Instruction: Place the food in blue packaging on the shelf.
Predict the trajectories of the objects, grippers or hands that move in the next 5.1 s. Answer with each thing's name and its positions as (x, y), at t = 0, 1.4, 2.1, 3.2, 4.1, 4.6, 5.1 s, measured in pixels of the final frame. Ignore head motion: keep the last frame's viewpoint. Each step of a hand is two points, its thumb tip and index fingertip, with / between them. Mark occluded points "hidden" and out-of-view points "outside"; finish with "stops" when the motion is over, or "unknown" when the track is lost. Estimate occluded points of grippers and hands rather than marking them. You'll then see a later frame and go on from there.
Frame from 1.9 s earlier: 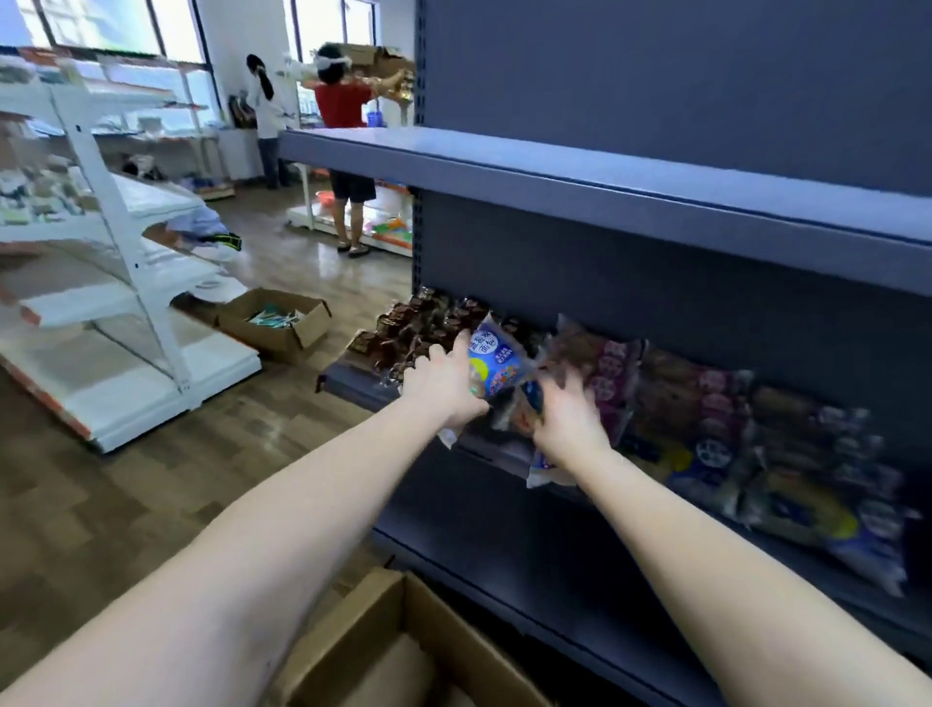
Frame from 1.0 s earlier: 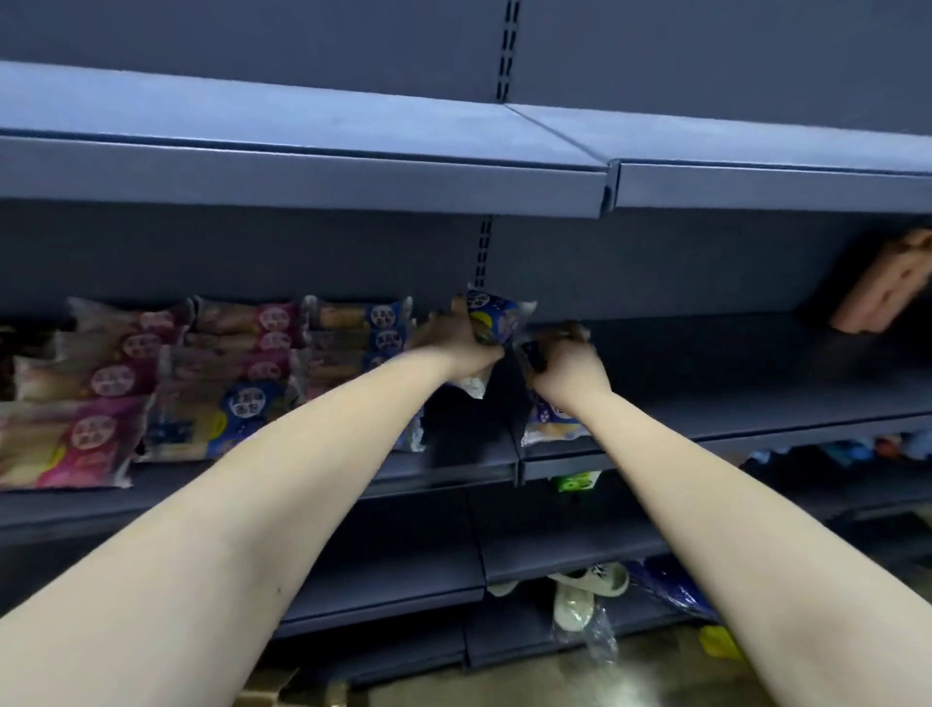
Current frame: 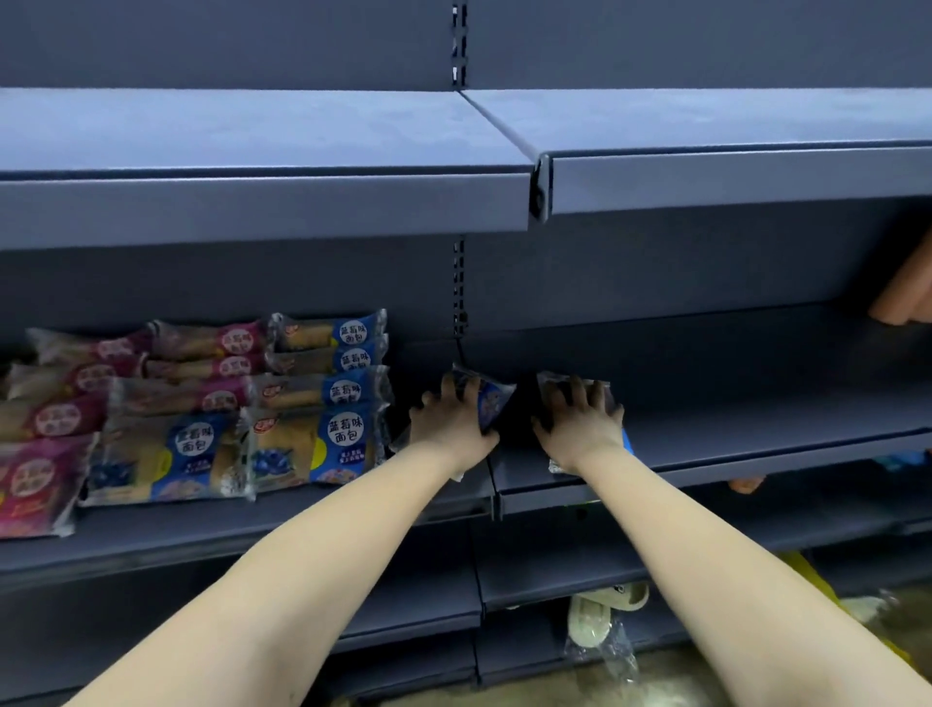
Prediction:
blue-wrapped bread pack: (472, 411) (474, 400) (452, 326) (409, 341) (401, 331) (419, 329) (419, 329)
left hand: (497, 432)/(474, 373) (458, 419)/(478, 353) (500, 335)/(481, 316) (353, 333)/(341, 309) (373, 322)/(366, 298) (560, 390)/(560, 358) (612, 430)/(574, 384)
right hand: (534, 414)/(548, 378) (498, 360)/(507, 349) (468, 376)/(499, 312) (457, 372)/(454, 327) (458, 351)/(473, 287) (604, 381)/(630, 336) (610, 421)/(632, 390)

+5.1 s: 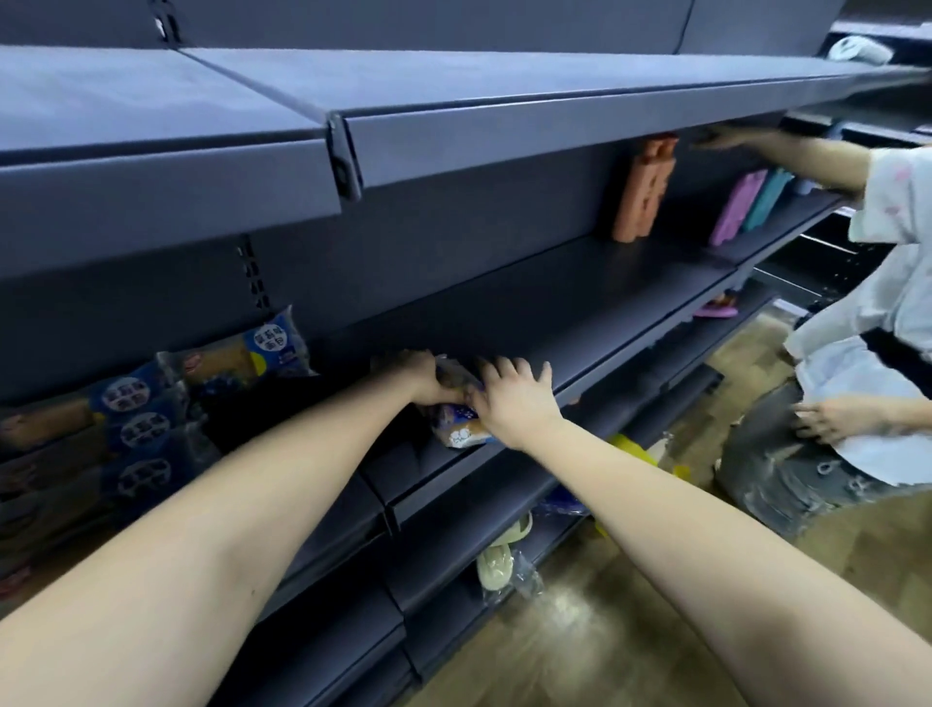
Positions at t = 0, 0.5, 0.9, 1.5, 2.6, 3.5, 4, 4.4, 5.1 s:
blue-wrapped bread pack: (459, 408) (428, 404) (388, 388) (330, 354) (259, 392) (270, 384) stops
left hand: (474, 395)/(424, 363) (426, 355)/(398, 364) (361, 349)/(360, 350) (351, 367)/(346, 359) (151, 398)/(106, 366) outside unknown
right hand: (470, 388)/(479, 352) (432, 422)/(439, 346) (406, 397)/(400, 330) (361, 372)/(365, 310) (290, 374)/(259, 331) (114, 400)/(108, 348) outside outside outside

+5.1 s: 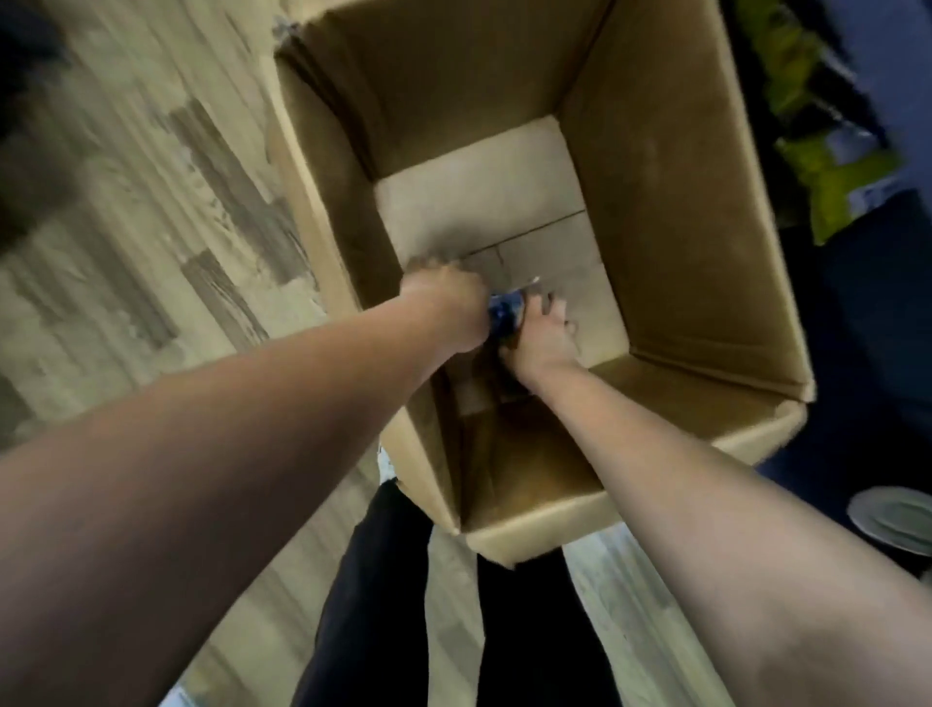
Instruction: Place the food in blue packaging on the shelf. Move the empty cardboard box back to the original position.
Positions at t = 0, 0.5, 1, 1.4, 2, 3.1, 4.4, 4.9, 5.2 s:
blue-wrapped bread pack: (507, 318) (510, 325) (547, 160) hidden hidden hidden hidden hidden hidden
left hand: (474, 310)/(464, 288) (487, 319)/(477, 292) (460, 213)/(441, 165) unknown
right hand: (504, 348)/(529, 292) (513, 336)/(525, 276) (525, 219)/(600, 76) unknown

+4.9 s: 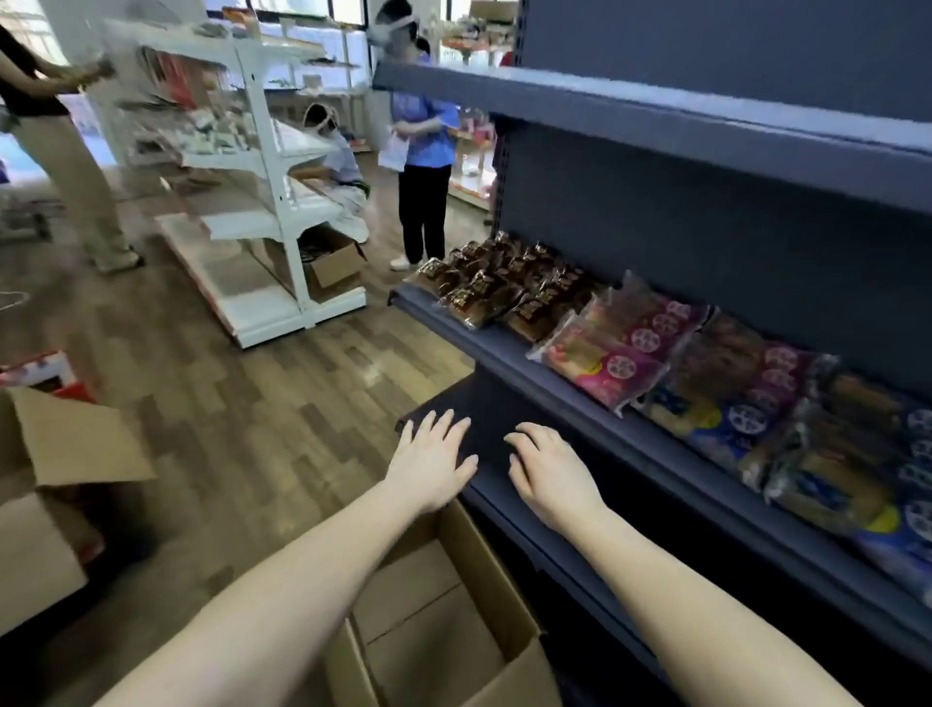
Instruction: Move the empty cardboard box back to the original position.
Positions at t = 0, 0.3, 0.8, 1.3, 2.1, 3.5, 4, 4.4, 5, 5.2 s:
open brown cardboard box: (434, 620) (434, 620) (419, 602) (424, 596) (307, 620) outside outside outside outside outside
left hand: (476, 450)/(466, 410) (392, 555)/(381, 523) (382, 647)/(340, 624) (362, 656)/(330, 636) (188, 653)/(164, 617) outside outside outside outside outside
right hand: (512, 460)/(511, 447) (451, 576)/(458, 549) (467, 579)/(478, 550) (483, 562)/(488, 544) (387, 541)/(390, 511) outside outside outside outside outside

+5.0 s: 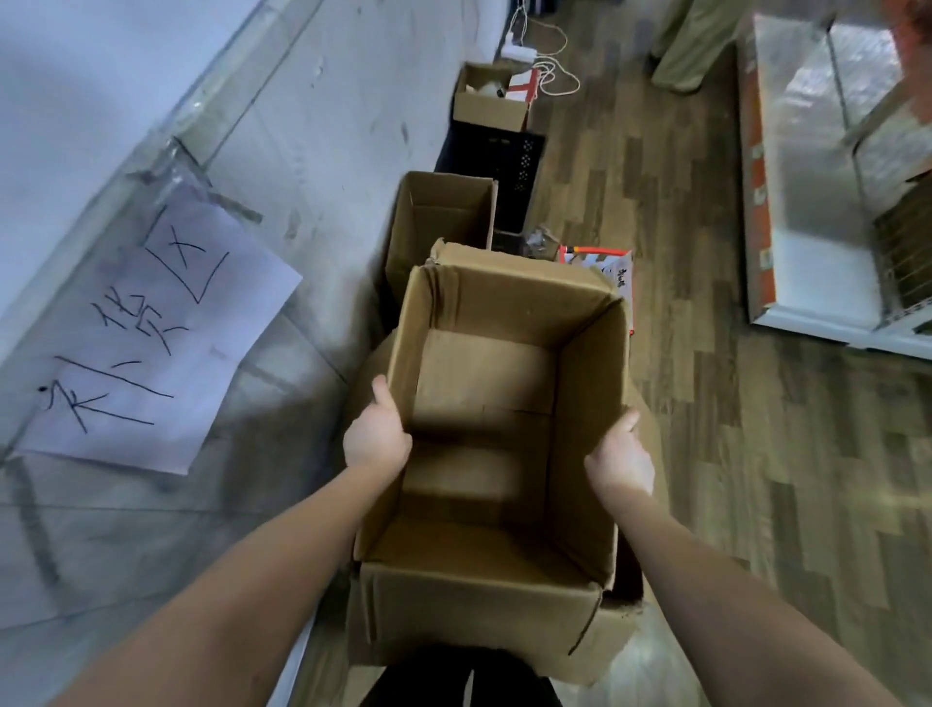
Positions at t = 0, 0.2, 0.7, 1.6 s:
open brown cardboard box: (491, 452) (477, 468) (486, 491) (482, 481)
left hand: (400, 428)/(373, 371) (387, 440)/(357, 383) (395, 456)/(377, 409) (414, 480)/(395, 440)
right hand: (603, 456)/(636, 411) (590, 470)/(619, 421) (596, 485)/(620, 438) (563, 504)/(580, 468)

